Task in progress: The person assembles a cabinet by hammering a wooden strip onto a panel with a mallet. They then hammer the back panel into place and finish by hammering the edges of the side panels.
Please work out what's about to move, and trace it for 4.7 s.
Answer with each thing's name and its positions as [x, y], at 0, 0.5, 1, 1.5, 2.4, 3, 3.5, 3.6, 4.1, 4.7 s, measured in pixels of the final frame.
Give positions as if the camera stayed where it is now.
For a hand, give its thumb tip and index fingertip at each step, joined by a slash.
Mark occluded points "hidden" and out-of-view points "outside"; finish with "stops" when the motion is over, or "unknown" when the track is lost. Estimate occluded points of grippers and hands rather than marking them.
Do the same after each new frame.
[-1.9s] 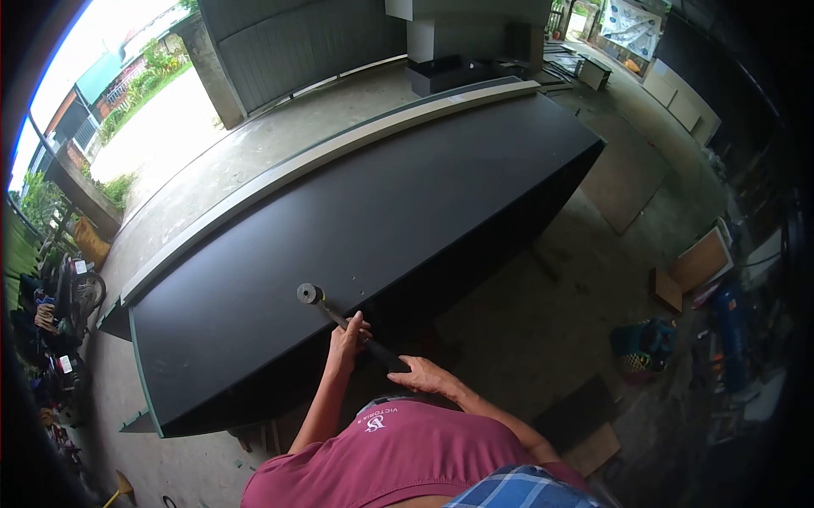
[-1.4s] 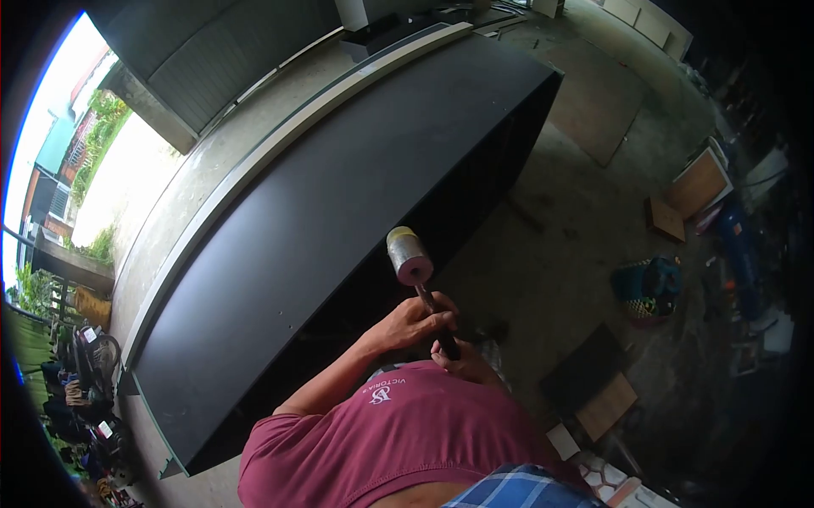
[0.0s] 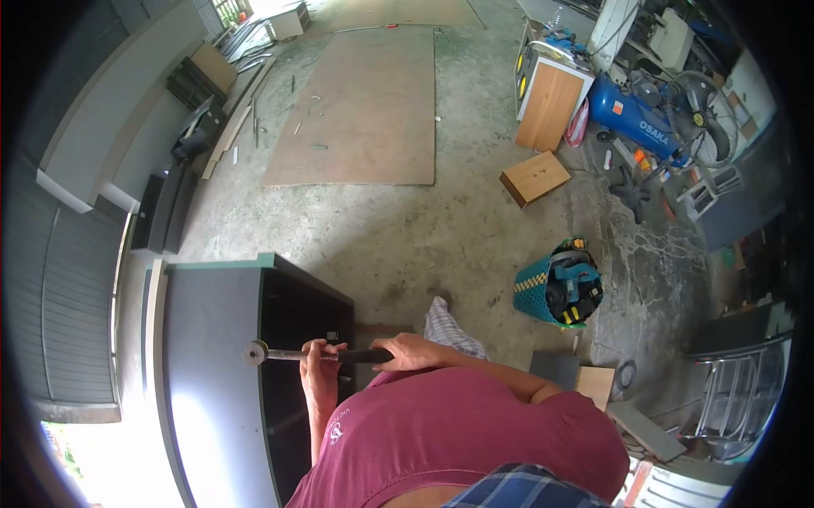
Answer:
mallet with yellow-tipped metal head and black grip: [305, 356] [355, 180] [395, 115] [322, 87] [309, 61] [245, 76] [173, 117] [169, 127] [144, 127] [135, 116]
left hand: [312, 345]/[323, 343] [370, 165]/[377, 170] [420, 94]/[422, 103] [334, 67]/[337, 75] [308, 72]/[305, 77] [251, 84]/[250, 89] [176, 116]/[175, 117] [169, 120]/[168, 122] [144, 114]/[145, 116] [134, 106]/[137, 107]
right hand: [378, 370]/[374, 350] [417, 198]/[413, 194] [439, 142]/[436, 142] [354, 99]/[347, 98] [298, 54]/[298, 61] [235, 70]/[236, 79] [175, 112]/[174, 122] [179, 126]/[178, 130] [153, 127]/[152, 127] [142, 119]/[142, 118]

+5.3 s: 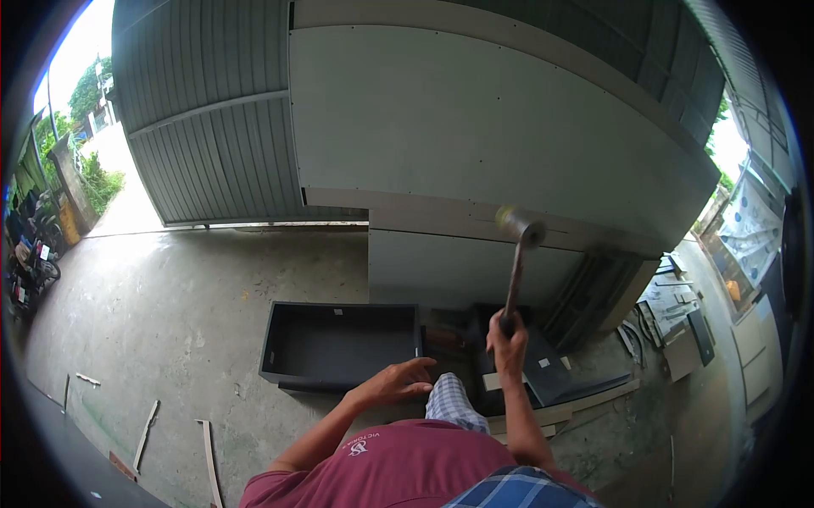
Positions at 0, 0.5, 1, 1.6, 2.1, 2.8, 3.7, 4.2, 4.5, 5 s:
mallet with yellow-tipped metal head and black grip: [515, 279] [552, 93] [537, 69] [517, 64] [514, 64] [422, 39] [393, 51] [463, 64] [530, 83] [525, 90]
left hand: [432, 389]/[434, 359] [471, 269]/[468, 235] [549, 148]/[538, 128] [537, 155]/[533, 139] [538, 163]/[536, 149] [513, 157]/[508, 143] [507, 158]/[499, 147] [537, 182]/[538, 167] [563, 202]/[567, 190] [562, 199]/[565, 188]
right hand: [494, 318]/[495, 320] [525, 107]/[523, 115] [525, 80]/[523, 84] [507, 74]/[505, 78] [503, 74]/[501, 77] [427, 64]/[429, 64] [400, 71]/[403, 70] [462, 82]/[462, 83] [522, 98]/[522, 102] [520, 105]/[519, 108]

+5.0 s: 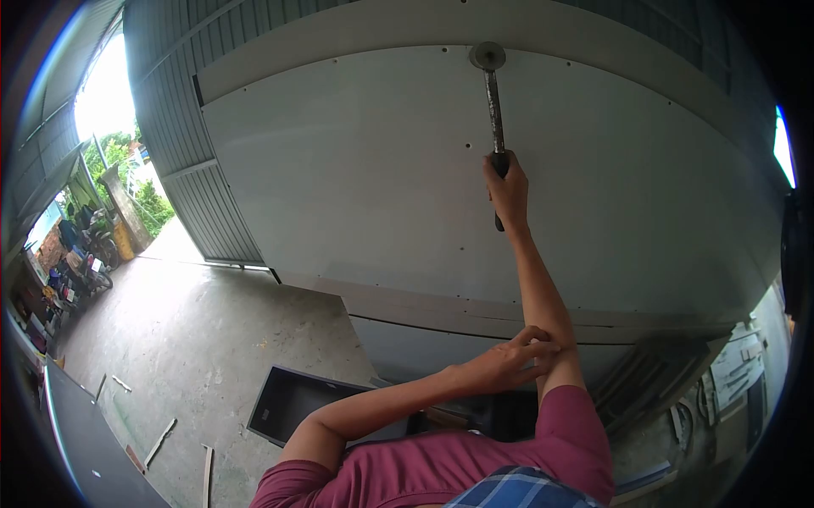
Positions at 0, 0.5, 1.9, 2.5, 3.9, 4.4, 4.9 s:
mallet with yellow-tipped metal head and black grip: [496, 124] [503, 129] [587, 151] [524, 204] [651, 179] [660, 176] [667, 208]
left hand: [541, 373]/[559, 347] [544, 369]/[559, 345] [552, 386]/[569, 366] [539, 411]/[557, 392] [546, 416]/[566, 391] [554, 413]/[578, 385] [532, 427]/[532, 426]
right hand: [486, 160]/[489, 164] [494, 165]/[498, 168] [566, 177]/[565, 182] [511, 236]/[512, 235] [622, 190]/[620, 195] [637, 179]/[636, 186] [642, 219]/[640, 225]

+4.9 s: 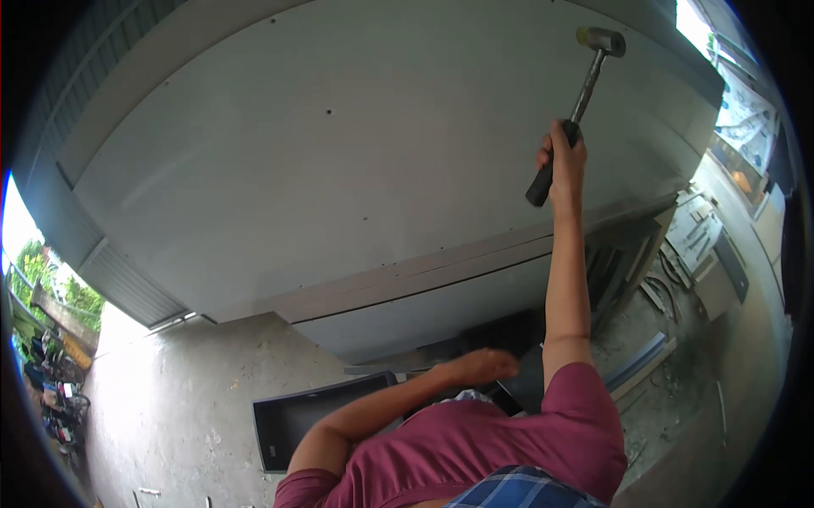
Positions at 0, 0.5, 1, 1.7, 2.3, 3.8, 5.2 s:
mallet with yellow-tipped metal head and black grip: [581, 104] [649, 283] outside outside outside [740, 349] [700, 75]
left hand: [513, 372]/[514, 369] [466, 464]/[468, 458] [392, 507]/[393, 496] outside unknown
right hand: [554, 123]/[553, 131] [618, 289]/[614, 290] outside outside outside [740, 358]/[740, 350] [696, 107]/[694, 107]

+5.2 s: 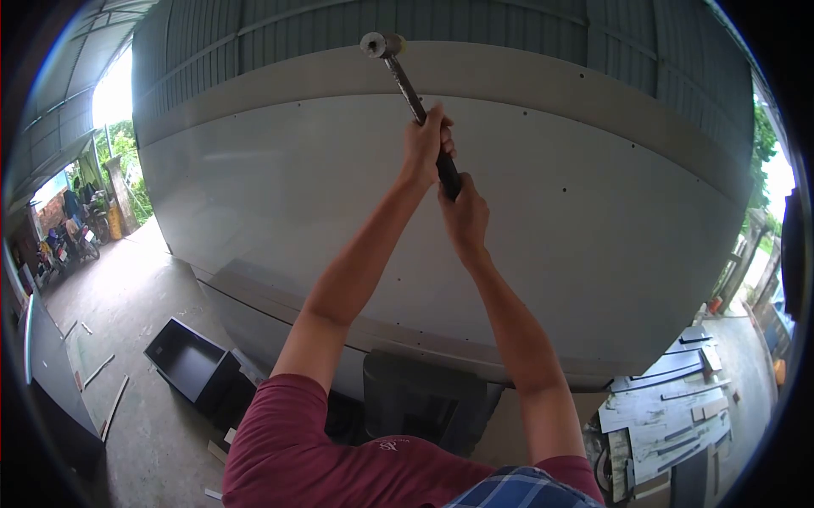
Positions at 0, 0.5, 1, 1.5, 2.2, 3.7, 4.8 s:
mallet with yellow-tipped metal head and black grip: [417, 108] [427, 108] [422, 135] [445, 165] [495, 171] [627, 212] [632, 273]
left hand: [440, 104]/[446, 125] [448, 101]/[452, 119] [447, 131]/[451, 151] [469, 161]/[473, 181] [523, 175]/[523, 194] [646, 229]/[641, 244] [647, 282]/[636, 286]
right hand: [444, 184]/[456, 187] [454, 177]/[464, 181] [454, 209]/[464, 209] [471, 235]/[481, 235] [508, 248]/[516, 246] [602, 273]/[605, 275] [596, 323]/[601, 320]

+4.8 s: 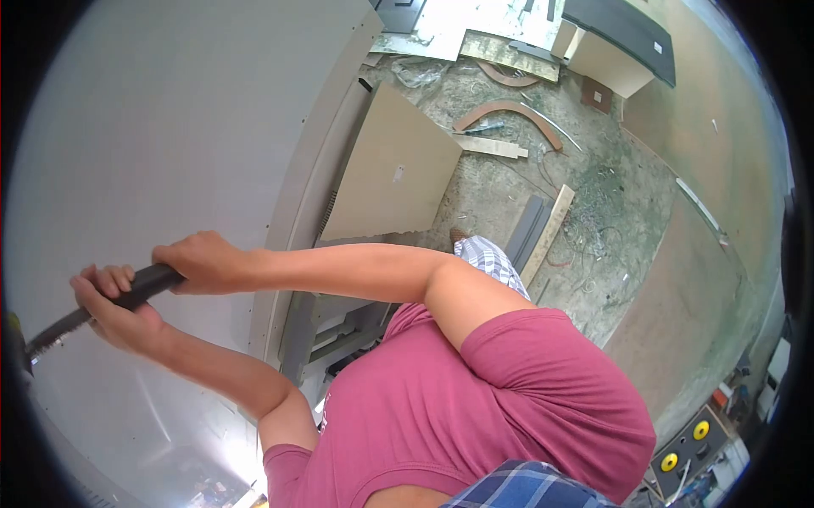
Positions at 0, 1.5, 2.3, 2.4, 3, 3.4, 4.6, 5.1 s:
mallet with yellow-tipped metal head and black grip: [79, 317] hidden hidden hidden outside outside [202, 223] [119, 339]
right hand: [176, 284]/[172, 271] outside outside outside [362, 14]/[361, 15] [358, 17]/[362, 21] [291, 217]/[280, 197] [188, 284]/[173, 266]

